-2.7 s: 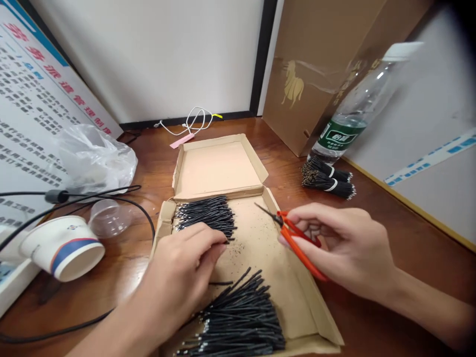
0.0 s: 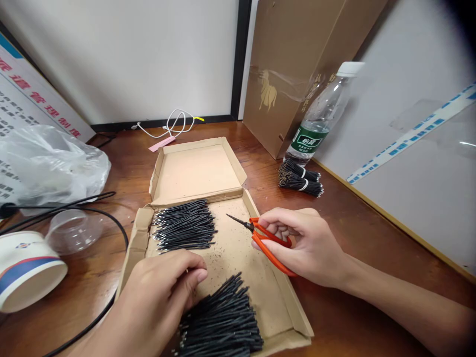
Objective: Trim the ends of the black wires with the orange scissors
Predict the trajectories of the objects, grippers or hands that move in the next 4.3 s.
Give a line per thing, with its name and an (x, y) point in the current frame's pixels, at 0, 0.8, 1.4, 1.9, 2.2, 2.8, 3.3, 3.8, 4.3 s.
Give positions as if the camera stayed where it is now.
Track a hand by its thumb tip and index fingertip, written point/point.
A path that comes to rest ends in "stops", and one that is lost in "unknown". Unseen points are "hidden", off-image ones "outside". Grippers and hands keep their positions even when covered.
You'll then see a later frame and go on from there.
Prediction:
orange-handled scissors: (264, 238) (263, 263) (258, 279) (257, 289) (258, 281) (257, 284) stops
short black wire: hidden (199, 271) (202, 267) (205, 276) stops
left hand: (199, 265)/(203, 286) (202, 270)/(201, 291) (207, 269)/(204, 280) (214, 273)/(210, 284) (212, 275)/(209, 287) (211, 274)/(212, 290) stops
right hand: (256, 236)/(262, 238) (261, 264)/(262, 267) (258, 279)/(266, 289) (259, 283)/(254, 288) (258, 274)/(256, 285) (262, 277)/(260, 295) (262, 283)/(254, 291) (261, 284)/(267, 301) (260, 280)/(261, 292)

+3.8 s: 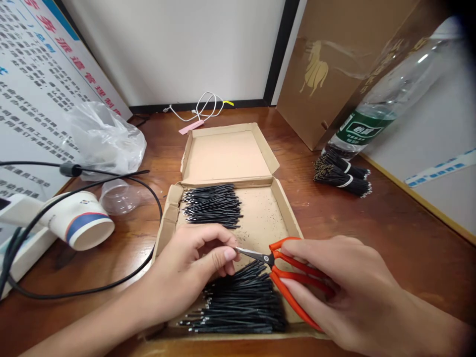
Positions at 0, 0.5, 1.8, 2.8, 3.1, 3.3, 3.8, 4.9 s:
orange-handled scissors: (286, 270) (288, 267) (284, 269) (294, 233) (290, 229) (291, 230) (291, 232) (292, 263)
short black wire: (233, 249) (234, 248) (234, 249) (228, 230) (212, 226) (212, 226) (212, 226) hidden
short black wire: hidden hidden hidden hidden hidden hidden (241, 261) (235, 240)
left hand: (238, 247)/(239, 261) (238, 248)/(240, 262) (238, 247)/(240, 270) (224, 227)/(228, 236) (243, 262)/(246, 264) (240, 276)/(247, 287) (242, 260)/(239, 272) (238, 242)/(241, 255)
right hand: (289, 266)/(294, 283) (289, 263)/(288, 274) (289, 265)/(294, 286) (291, 230)/(295, 238) (288, 228)/(295, 239) (287, 227)/(294, 238) (289, 232)/(292, 238) (295, 260)/(283, 256)

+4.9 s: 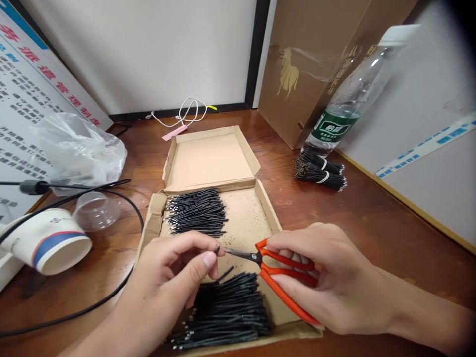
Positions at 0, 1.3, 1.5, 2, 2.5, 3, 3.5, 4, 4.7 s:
orange-handled scissors: (274, 268) (272, 276) (271, 272) (274, 279) stops
short black wire: (216, 250) (220, 262) (221, 262) (219, 262) (219, 262) stops
left hand: (219, 253)/(223, 266) (227, 262)/(219, 267) (227, 263)/(219, 268) (229, 264)/(217, 269) (228, 266)/(216, 271) (225, 259)/(219, 272) stops
right hand: (277, 264)/(264, 262) (278, 273)/(284, 291) (274, 269)/(272, 278) (275, 272)/(266, 277) (279, 273)/(267, 276) (278, 271)/(271, 281) (278, 273)/(276, 285) (280, 271)/(266, 276) (279, 276)/(274, 283)

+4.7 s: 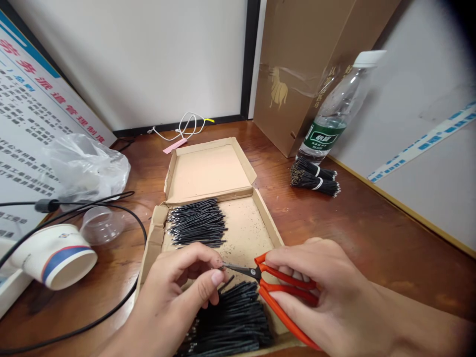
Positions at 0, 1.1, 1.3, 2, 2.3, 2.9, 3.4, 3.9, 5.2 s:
right hand: (279, 282)/(274, 289) (279, 280)/(272, 287) (277, 283)/(275, 293) (272, 278)/(290, 302) (277, 278)/(266, 280) (280, 275)/(270, 280) (281, 279)/(270, 281) (277, 275)/(270, 280) (281, 282)/(278, 295)

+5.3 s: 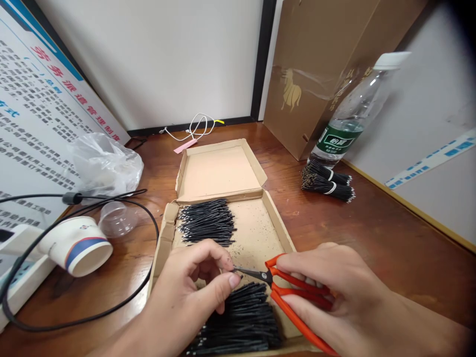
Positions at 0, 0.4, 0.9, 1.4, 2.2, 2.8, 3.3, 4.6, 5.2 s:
orange-handled scissors: (284, 288) (281, 282) (286, 257) (284, 253) (285, 288) stops
short black wire: (232, 271) (233, 270) (223, 250) (207, 245) hidden hidden hidden hidden hidden
short black wire: (238, 279) (238, 279) (238, 279) (238, 279) (231, 266) stops
left hand: (238, 272)/(230, 279) (235, 271)/(228, 284) (219, 247)/(224, 251) (233, 277)/(232, 291) (227, 265)/(232, 278) (233, 265)/(236, 277) (233, 264)/(236, 276) (232, 265)/(240, 279) (229, 264)/(238, 279)
right hand: (289, 283)/(290, 301) (287, 278)/(292, 297) (282, 253)/(291, 265) (282, 249)/(283, 255) (284, 281)/(275, 279) (287, 281)/(294, 301) (285, 281)/(306, 307) (285, 284)/(302, 310) (286, 282)/(296, 305)

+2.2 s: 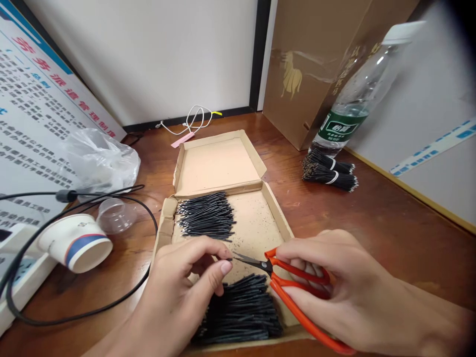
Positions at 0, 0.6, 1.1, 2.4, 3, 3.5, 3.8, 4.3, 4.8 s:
short black wire: (228, 260) (230, 259) (230, 259) (229, 258) (229, 257) (228, 258) (230, 257) (230, 256) (211, 239)
left hand: (225, 258)/(230, 271) (231, 259)/(234, 270) (231, 257)/(234, 269) (230, 258)/(238, 272) (227, 257)/(237, 272) (229, 257)/(239, 276) (228, 256)/(238, 273) (230, 256)/(235, 271) (212, 243)/(217, 249)
right hand: (283, 273)/(274, 270) (285, 272)/(293, 292) (284, 272)/(305, 298) (283, 275)/(301, 301) (285, 274)/(295, 295) (284, 275)/(289, 291) (284, 275)/(299, 300) (281, 274)/(290, 292) (282, 266)/(313, 291)

